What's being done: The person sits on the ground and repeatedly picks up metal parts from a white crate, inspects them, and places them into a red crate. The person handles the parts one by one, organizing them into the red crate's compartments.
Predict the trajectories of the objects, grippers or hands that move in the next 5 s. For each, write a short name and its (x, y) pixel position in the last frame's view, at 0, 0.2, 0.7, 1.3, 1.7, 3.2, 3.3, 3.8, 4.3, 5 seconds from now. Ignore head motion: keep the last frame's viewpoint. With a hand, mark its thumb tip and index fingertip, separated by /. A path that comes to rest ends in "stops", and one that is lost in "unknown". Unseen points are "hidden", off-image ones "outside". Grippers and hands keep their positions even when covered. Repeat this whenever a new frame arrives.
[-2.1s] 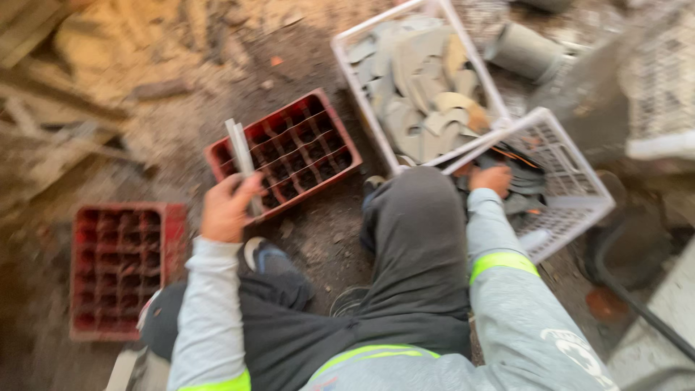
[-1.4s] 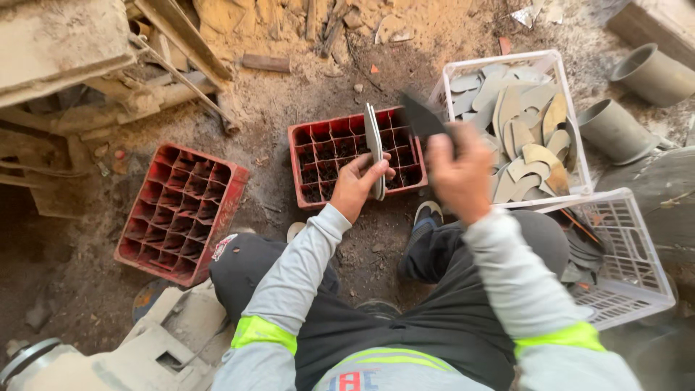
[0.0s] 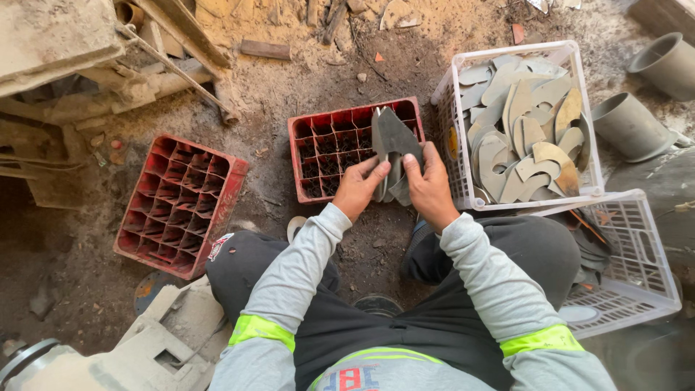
stack of grey curved metal plates: (383, 155) (380, 148) (390, 147) (354, 151) (356, 157) (400, 79) (400, 79) (402, 85) stops
dark curved metal plate: (400, 146) (417, 140) hidden hidden hidden hidden hidden hidden hidden hidden
left hand: (386, 164)/(392, 155) (382, 163)/(392, 156) (399, 178)/(390, 149) (340, 133)/(344, 118) (343, 137)/(348, 122) (391, 225)/(389, 200) (392, 227)/(390, 203) (394, 225)/(391, 202) (390, 224)/(387, 202) (387, 221)/(382, 199)
right hand: (407, 154)/(407, 153) (417, 149)/(418, 145) (401, 159)/(406, 124) (368, 182)/(363, 151) (365, 197)/(361, 160) (405, 95)/(412, 87) (405, 99)/(412, 90) (400, 104)/(414, 93) (402, 99)/(411, 96) (398, 100)/(417, 90)

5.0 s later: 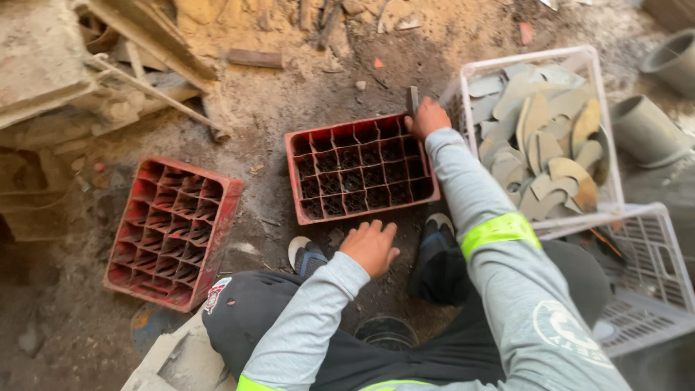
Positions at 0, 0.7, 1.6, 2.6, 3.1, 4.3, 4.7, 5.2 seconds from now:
stack of grey curved metal plates: hidden hidden (442, 213) (430, 204) (395, 203) (377, 206) (396, 206) (393, 212)
dark curved metal plate: hidden hidden hidden hidden hidden hidden (595, 200) (425, 205)
left hand: (397, 251)/(391, 226) (388, 244)/(384, 217) (413, 204)/(418, 185) (386, 189)/(403, 187) (385, 191)/(381, 163) (368, 177)/(364, 162) (372, 175)/(367, 174) (375, 184)/(386, 177)
right hand: (402, 114)/(423, 102) (487, 190)/(512, 189) (456, 224)/(458, 210) (453, 216)/(460, 185) (408, 227)/(407, 196) (566, 241)/(574, 249) (608, 235)/(616, 225) (438, 219)/(430, 209)

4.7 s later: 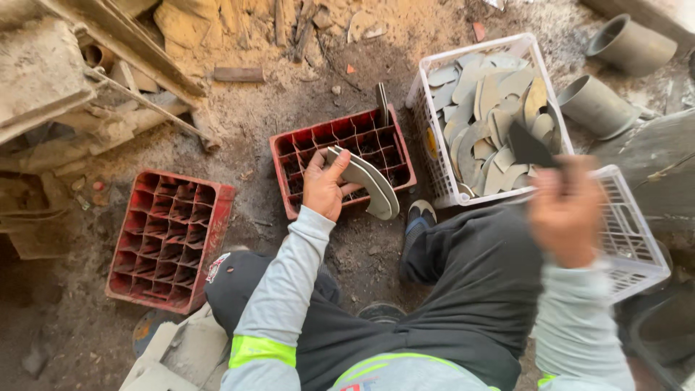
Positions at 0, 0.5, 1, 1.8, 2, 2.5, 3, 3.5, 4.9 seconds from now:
stack of grey curved metal plates: (367, 179) (365, 185) (361, 178) (354, 181) (352, 182) (346, 152) (374, 88) (382, 96) (383, 95)
dark curved metal plate: (532, 150) (391, 173) hidden hidden hidden hidden hidden hidden hidden
left hand: (343, 153)/(339, 154) (345, 160)/(356, 154) (348, 162)/(349, 145) (336, 157)/(348, 143) (338, 159)/(348, 147) (348, 146)/(337, 133) (368, 179)/(361, 165) (376, 216)/(369, 193) (372, 222)/(365, 196)
right hand: (546, 179)/(553, 169) (403, 183)/(396, 177) (376, 205)/(368, 173) (372, 217)/(363, 182) (368, 219)/(359, 181) (359, 175)/(360, 158) (375, 99)/(381, 94) (374, 108)/(386, 100) (374, 111)/(391, 97)

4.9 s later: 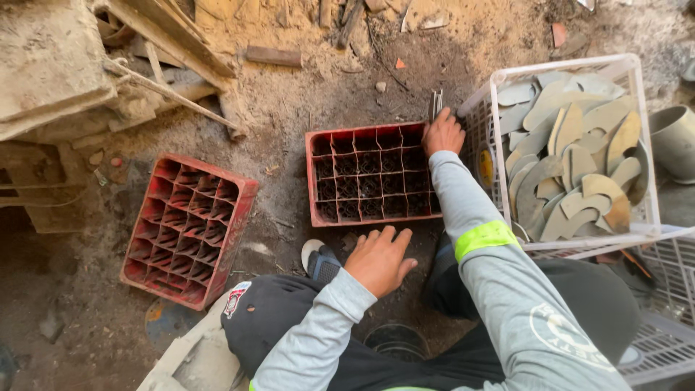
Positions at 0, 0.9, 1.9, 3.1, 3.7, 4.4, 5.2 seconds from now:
left hand: (412, 264)/(407, 231) (386, 252)/(381, 223) (426, 259)/(427, 231) (386, 204)/(414, 221) (380, 201)/(407, 217) (386, 200)/(408, 216) (401, 219)/(410, 215)
right hand: (423, 120)/(446, 106) (637, 211)/(641, 216) (681, 298)/(686, 310) (557, 181)/(547, 160) (590, 213)/(594, 206) (586, 166)/(632, 179) (630, 209)/(646, 197)

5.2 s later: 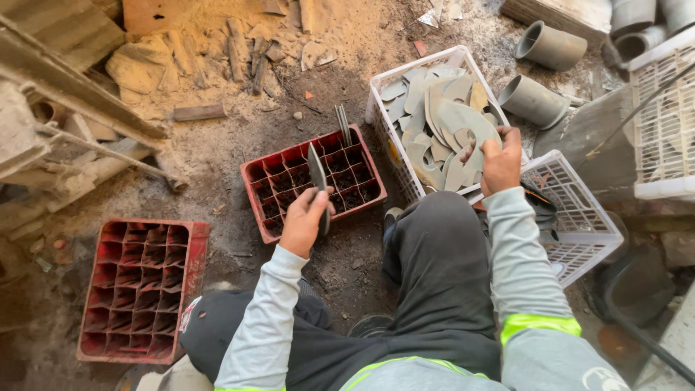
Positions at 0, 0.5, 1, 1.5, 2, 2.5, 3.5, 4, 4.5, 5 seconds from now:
dark curved metal plate: (319, 185) (343, 199) (332, 208) (336, 204) hidden hidden hidden hidden hidden hidden
stack of grey curved metal plates: (476, 136) (337, 166) (327, 178) (335, 175) (334, 169) (330, 171) (311, 184) (322, 182) (359, 99) (346, 110)
left hand: (323, 193)/(333, 192) (340, 197)/(342, 183) (311, 186)/(325, 184) (334, 195)/(336, 183) (343, 195)/(344, 182) (339, 196)/(336, 178) (291, 169)/(291, 152) (318, 167)/(315, 153) (327, 182)/(323, 165) (324, 189)/(327, 180)
right hand: (485, 140)/(492, 129) (354, 172)/(359, 170) (336, 197)/(342, 195) (346, 184)/(354, 179) (352, 180)/(361, 174) (380, 163)/(371, 159) (330, 215)/(319, 181) (335, 211)/(332, 184) (358, 112)/(364, 104) (345, 121)/(351, 114)

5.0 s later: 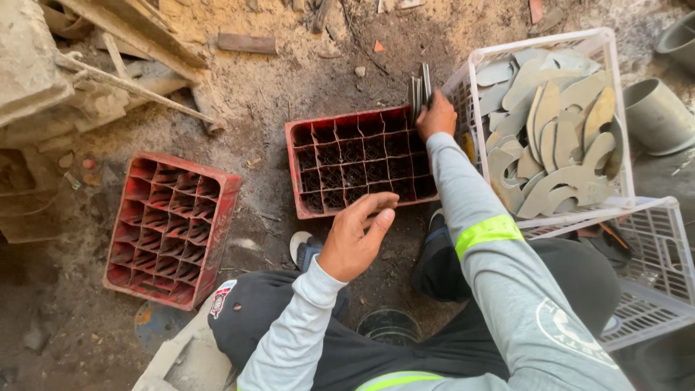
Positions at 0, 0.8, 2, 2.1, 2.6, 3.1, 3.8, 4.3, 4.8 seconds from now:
stack of grey curved metal plates: (426, 87) (422, 92) (420, 105) stops
stack of grey curved metal plates: hidden hidden hidden hidden hidden hidden (615, 134) (559, 138) (508, 154)
left hand: (391, 212)/(395, 196) (409, 240)/(403, 213) (408, 249)/(401, 217) (404, 244)/(398, 213) (379, 230)/(375, 206) (380, 232)/(373, 207) (383, 234)/(373, 209) (381, 236)/(372, 210) (431, 219)/(434, 198)
right hand: (420, 100)/(431, 93) (390, 86)/(429, 50) (407, 95)/(424, 49) (443, 115)/(449, 76) (562, 254)/(611, 267) (576, 210)/(586, 213) (606, 134)/(609, 132) (534, 149)/(566, 140) (512, 167)/(508, 151)

